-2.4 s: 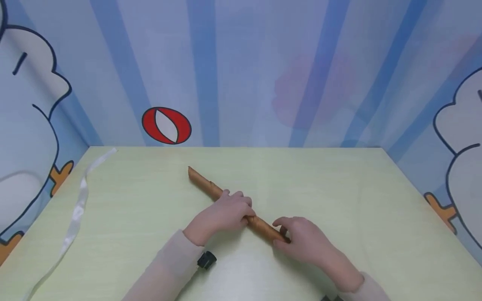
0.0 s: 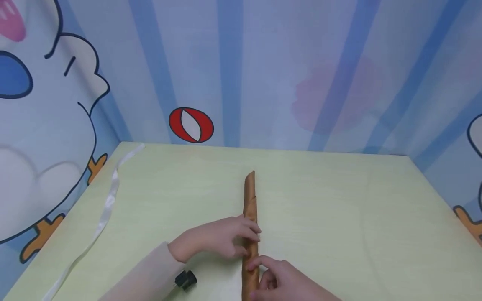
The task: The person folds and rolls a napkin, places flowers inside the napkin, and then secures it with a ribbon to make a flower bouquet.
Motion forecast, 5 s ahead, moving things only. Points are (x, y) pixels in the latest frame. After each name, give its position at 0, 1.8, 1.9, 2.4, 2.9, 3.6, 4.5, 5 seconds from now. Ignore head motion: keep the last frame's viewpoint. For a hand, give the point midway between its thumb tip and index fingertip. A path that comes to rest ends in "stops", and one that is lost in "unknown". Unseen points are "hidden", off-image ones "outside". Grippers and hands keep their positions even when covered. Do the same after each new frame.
white satin ribbon: (108, 207) hidden (124, 216) (158, 212) (190, 216) (241, 241) (259, 264) (259, 264)
right hand: (249, 270) (250, 271) (250, 271) (250, 270) (253, 259) (253, 241) (249, 250) (255, 250)

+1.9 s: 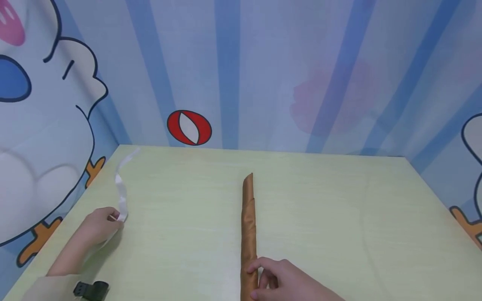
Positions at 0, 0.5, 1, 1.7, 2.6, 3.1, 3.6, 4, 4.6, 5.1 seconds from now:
white satin ribbon: (121, 218) (156, 214) (188, 218) (238, 242) (256, 265) (255, 266) (259, 264) (258, 265) (259, 246) (261, 235)
left hand: (130, 216) (162, 210) (194, 216) (237, 238) (254, 258) (251, 256) (251, 254) (252, 253) (244, 238) (236, 225)
right hand: (248, 273) (248, 272) (250, 260) (250, 243) (247, 251) (253, 251) (258, 251) (257, 250) (274, 244) (288, 232)

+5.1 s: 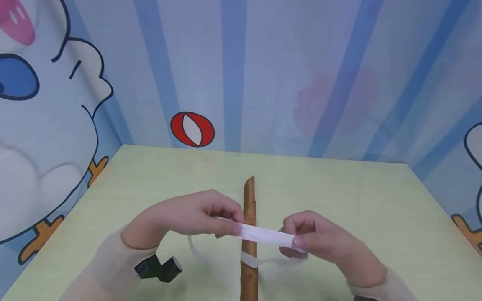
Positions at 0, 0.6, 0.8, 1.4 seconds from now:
white satin ribbon: (265, 237) (267, 228) (266, 231) (257, 203)
left hand: (239, 227) (232, 220) (235, 222) (230, 202)
right hand: (291, 235) (299, 228) (291, 231) (278, 204)

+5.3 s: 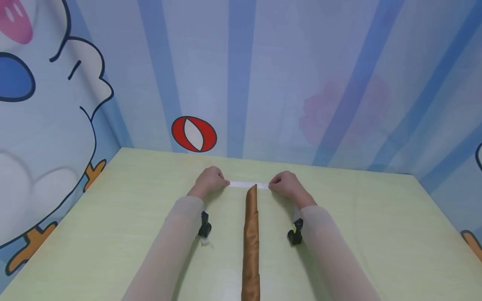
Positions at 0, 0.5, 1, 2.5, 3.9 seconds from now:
white satin ribbon: (248, 185) (247, 190) (248, 197) (248, 221) (248, 234)
left hand: (226, 182) (225, 187) (224, 192) (222, 213) (206, 227)
right hand: (268, 183) (268, 189) (269, 196) (272, 219) (282, 231)

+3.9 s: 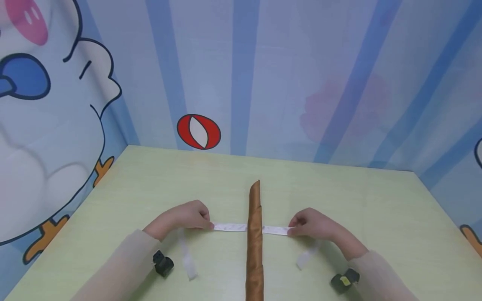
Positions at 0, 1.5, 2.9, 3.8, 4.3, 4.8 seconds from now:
white satin ribbon: (252, 228) (251, 225) (253, 213) stops
left hand: (211, 221) (207, 200) (256, 195) (251, 199) stops
right hand: (285, 225) (291, 206) (255, 201) stops

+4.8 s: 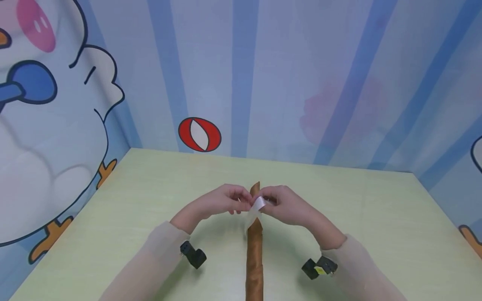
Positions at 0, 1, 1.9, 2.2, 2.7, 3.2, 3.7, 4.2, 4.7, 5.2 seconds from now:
left hand: (251, 202) (256, 205) (254, 203) (254, 202) (254, 199) (255, 196) (257, 193) (257, 190) (257, 190) (256, 186)
right hand: (254, 202) (255, 201) (255, 193) (258, 193) (258, 197) (258, 198) (258, 204) (257, 203) stops

